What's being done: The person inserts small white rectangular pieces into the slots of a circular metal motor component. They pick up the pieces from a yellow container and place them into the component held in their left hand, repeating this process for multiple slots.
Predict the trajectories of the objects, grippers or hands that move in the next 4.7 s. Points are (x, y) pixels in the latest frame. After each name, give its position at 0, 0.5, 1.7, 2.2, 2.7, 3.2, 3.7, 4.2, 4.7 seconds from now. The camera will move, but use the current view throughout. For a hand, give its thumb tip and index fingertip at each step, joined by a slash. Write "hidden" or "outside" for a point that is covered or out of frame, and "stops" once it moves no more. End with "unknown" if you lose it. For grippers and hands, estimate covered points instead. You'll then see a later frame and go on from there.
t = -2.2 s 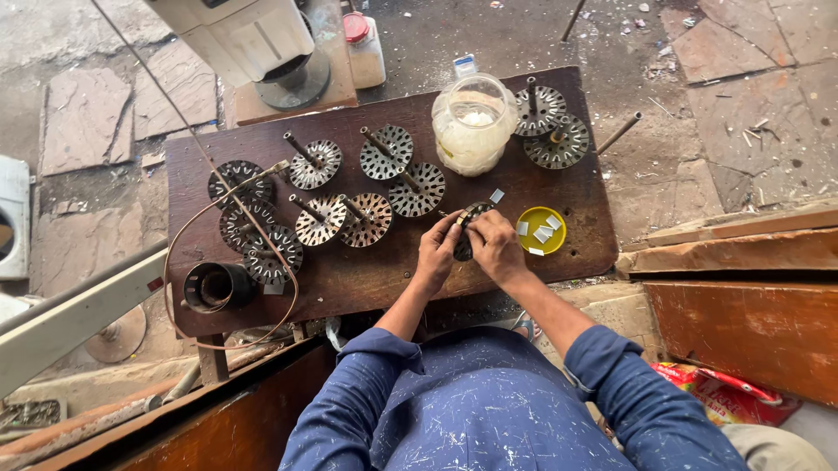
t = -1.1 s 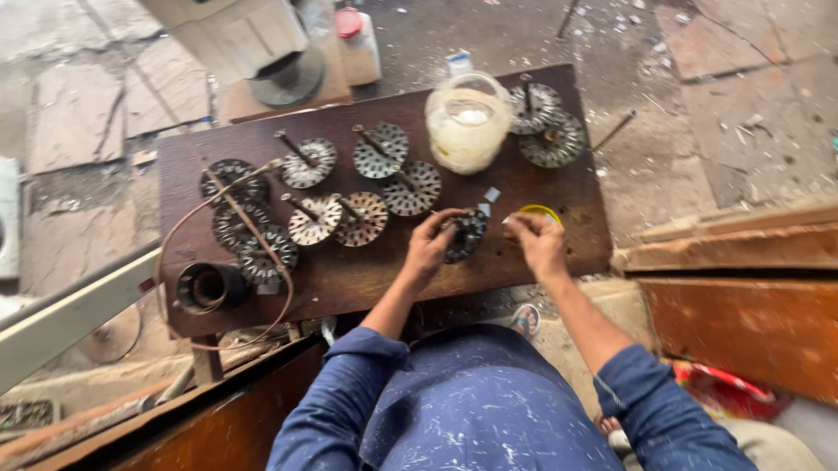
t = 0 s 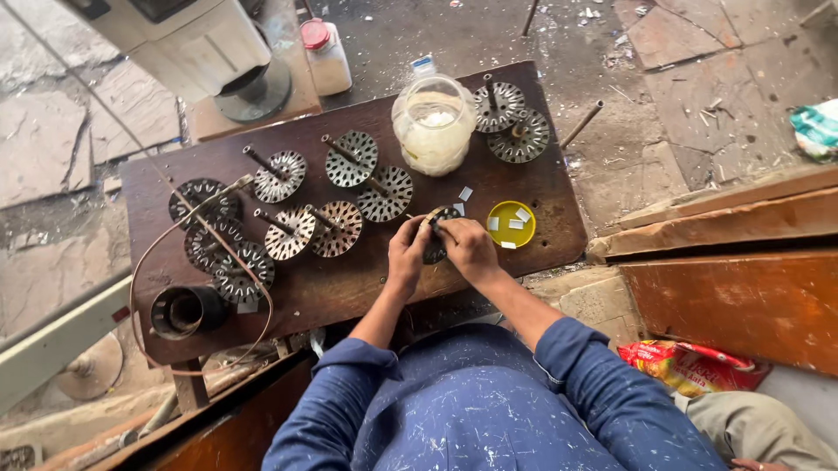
small white rectangular piece: (522, 215) (514, 214) (441, 219) hidden hidden hidden hidden hidden hidden
small white rectangular piece: hidden hidden (522, 215) (522, 215) (515, 219) (509, 222) (490, 216) (462, 221) (465, 217)
left hand: (430, 227)/(431, 218) (435, 228)/(427, 220) (428, 220)/(438, 214) (425, 219)/(436, 210) (427, 225)/(427, 222) (430, 224)/(428, 223) (453, 238)/(445, 220) (461, 229)/(456, 227) (465, 226)/(458, 214)
right hand: (440, 232)/(439, 220) (505, 221)/(510, 208) (445, 229)/(448, 226) (436, 235)/(437, 229) (488, 214)/(491, 206) (504, 220)/(512, 207) (495, 208)/(490, 207) (471, 214)/(469, 207) (471, 216)/(466, 208)

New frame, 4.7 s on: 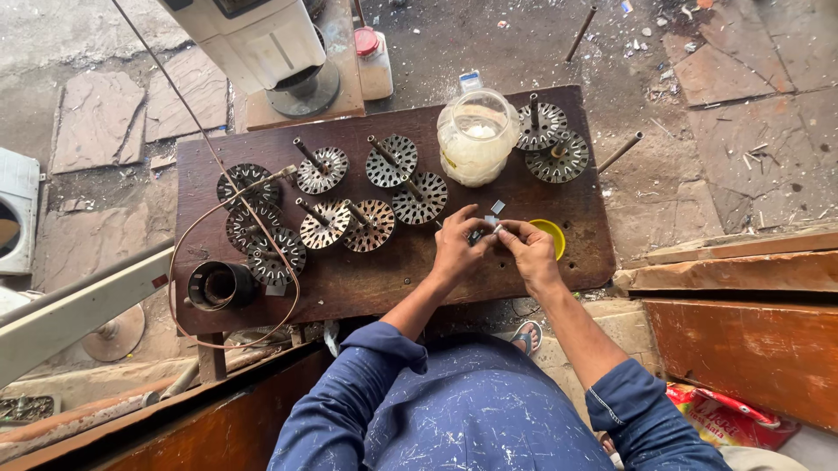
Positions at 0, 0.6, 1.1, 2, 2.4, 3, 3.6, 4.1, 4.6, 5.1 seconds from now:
slotted metal stator with shaft: (477, 235) (458, 249) (454, 249) (463, 246) (458, 249) stops
small white rectangular piece: (496, 229) (475, 239) hidden hidden hidden hidden hidden hidden hidden hidden
small white rectangular piece: (535, 262) (535, 262) (535, 262) (535, 262) (535, 262) (537, 261) (533, 250) (489, 249) (464, 243) hidden
left hand: (494, 238)/(488, 226) (454, 235)/(460, 224) (449, 231)/(458, 228) (453, 231)/(459, 233) (450, 229)/(457, 228) (453, 224)/(458, 228) (454, 225)/(460, 223) (456, 227)/(461, 214) (450, 237)/(457, 223) (450, 239)/(458, 230)
right hand: (501, 229)/(496, 221) (478, 244)/(478, 242) (459, 248)/(462, 243) (465, 246)/(467, 238) (461, 239)/(468, 233) (532, 254)/(534, 249) (539, 243)/(535, 241) (489, 254)/(492, 249) (466, 246)/(468, 243) (464, 245)/(464, 235)

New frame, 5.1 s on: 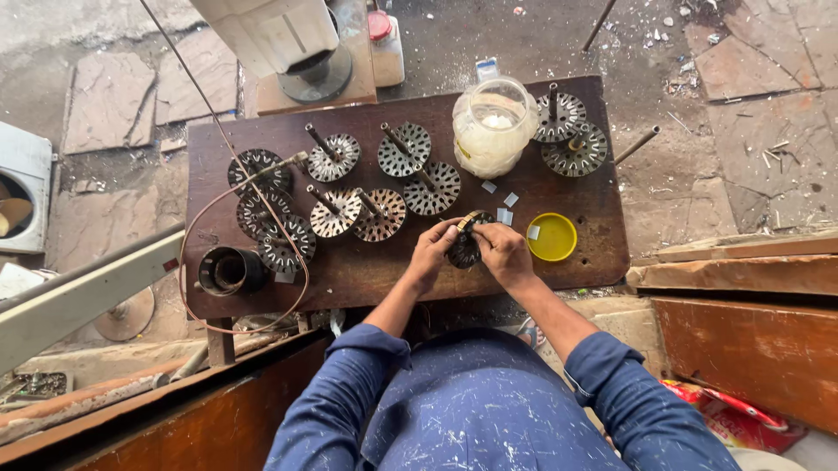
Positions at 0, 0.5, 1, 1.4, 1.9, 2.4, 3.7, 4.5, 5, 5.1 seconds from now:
slotted metal stator with shaft: (467, 239) (493, 249) (610, 206) (580, 174) (580, 182) stops
slotted metal stator with shaft: (335, 213) (335, 213) (335, 213) (335, 213) (335, 213) (335, 213) (335, 213) (334, 202) (451, 280) (461, 271)
clear plastic jar: (494, 127) (494, 127) (494, 127) (494, 127) (496, 129) (516, 141) (502, 144) stops
left hand: (460, 228)/(469, 219) (479, 281)/(492, 264) (442, 292)/(426, 259) (419, 263)/(398, 235) (393, 255)/(371, 234) (393, 260)/(378, 240) (377, 261)/(357, 239) (324, 216)/(323, 208) (438, 286)/(434, 275) (451, 277)/(445, 266)
right hand: (474, 234)/(475, 224) (483, 237)/(480, 229) (602, 183)/(613, 184) (574, 149)/(592, 137) (506, 106)/(498, 99) (517, 157)/(515, 152) (561, 213)/(560, 203) (563, 222)/(565, 207) (551, 233)/(555, 221) (542, 235)/(545, 226)

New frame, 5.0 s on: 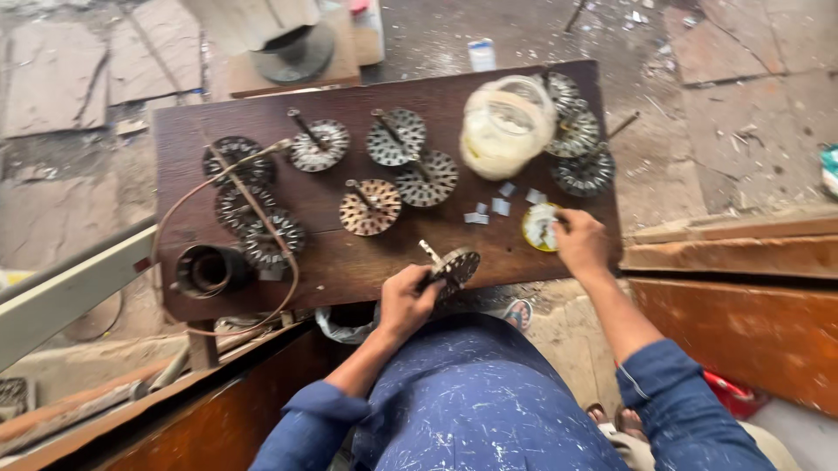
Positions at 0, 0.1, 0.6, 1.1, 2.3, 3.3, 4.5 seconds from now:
slotted metal stator with shaft: (452, 273) (461, 263) (465, 248) (464, 249) (458, 255) (488, 285) (467, 250)
small white rectangular piece: hidden (544, 224) (528, 235) (471, 266) hidden hidden hidden
left hand: (438, 280)/(433, 268) (450, 270)/(444, 258) (470, 265)/(463, 234) (471, 271)/(469, 262) (448, 248)/(458, 236) (485, 308)/(480, 264) (464, 248)/(458, 235)
right hand: (551, 221)/(555, 209) (542, 223)/(545, 213) (524, 237)/(528, 229) (483, 265)/(474, 264) (464, 248)/(469, 248) (496, 294)/(503, 266) (521, 190)/(525, 178)

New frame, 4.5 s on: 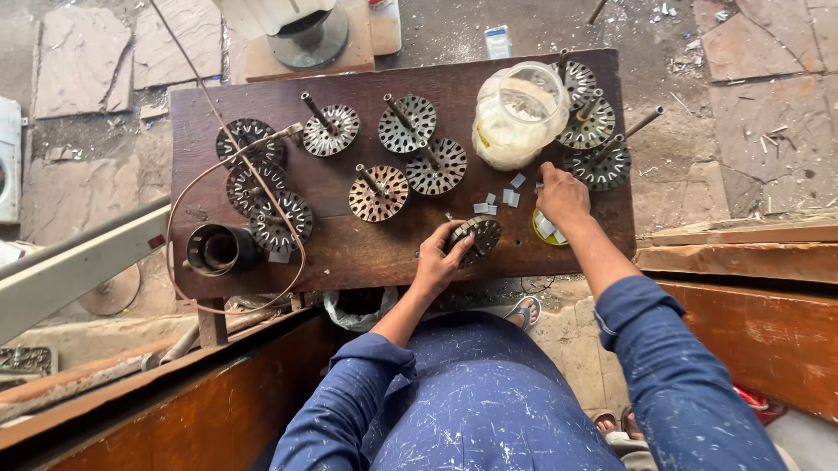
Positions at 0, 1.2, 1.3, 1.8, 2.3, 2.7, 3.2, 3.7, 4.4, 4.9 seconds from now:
small white rectangular piece: (540, 187) (480, 225) (481, 225) (487, 226) (479, 235) (480, 231) (480, 230) hidden hidden hidden
right hand: (532, 183)/(537, 170) (481, 233)/(484, 230) (480, 236)/(483, 230) (491, 232)/(492, 222) (485, 245)/(484, 231) (488, 237)/(487, 230) (486, 241)/(487, 236) (481, 239)/(484, 231) (529, 188)/(535, 180) (512, 182)/(526, 169)

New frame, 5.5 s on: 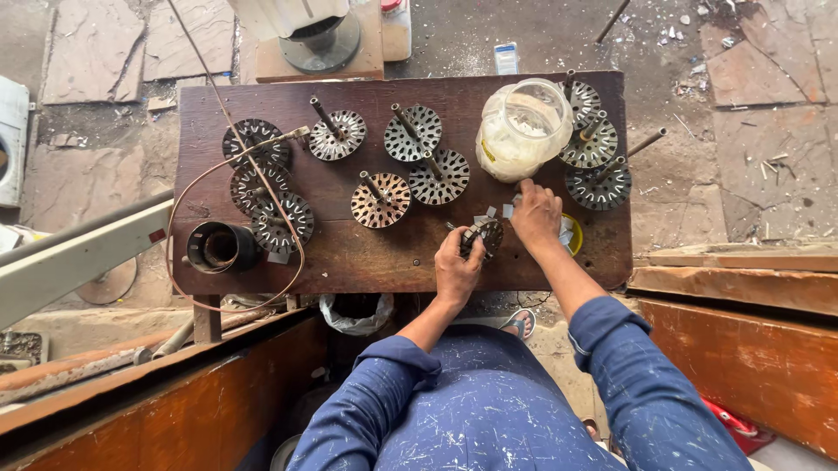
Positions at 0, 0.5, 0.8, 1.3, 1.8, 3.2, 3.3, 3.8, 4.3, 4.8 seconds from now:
slotted metal stator with shaft: (482, 238) (500, 275) (500, 280) (485, 252) (481, 254) (486, 248) (493, 239) (483, 251) (485, 246) (480, 252)
small white rectangular piece: (517, 199) (551, 254) (559, 255) (494, 253) (488, 245) (501, 230) (501, 230) (501, 228) (499, 242) (490, 235)
left hand: (479, 238)/(469, 229) (488, 298)/(489, 274) (490, 304)/(493, 290) (477, 247)/(481, 230) (474, 248)/(480, 236) (496, 240)/(492, 220) (500, 234)/(501, 217) (495, 226)/(505, 228) (484, 232)/(491, 218) (476, 238)/(488, 230)
right hand: (514, 195)/(518, 181) (557, 253)/(552, 243) (563, 261)/(563, 255) (496, 262)/(498, 255) (496, 248)/(499, 245) (506, 225)/(508, 214) (499, 238)/(503, 225) (501, 247)/(503, 233) (499, 247)/(502, 244) (490, 248)/(498, 238)

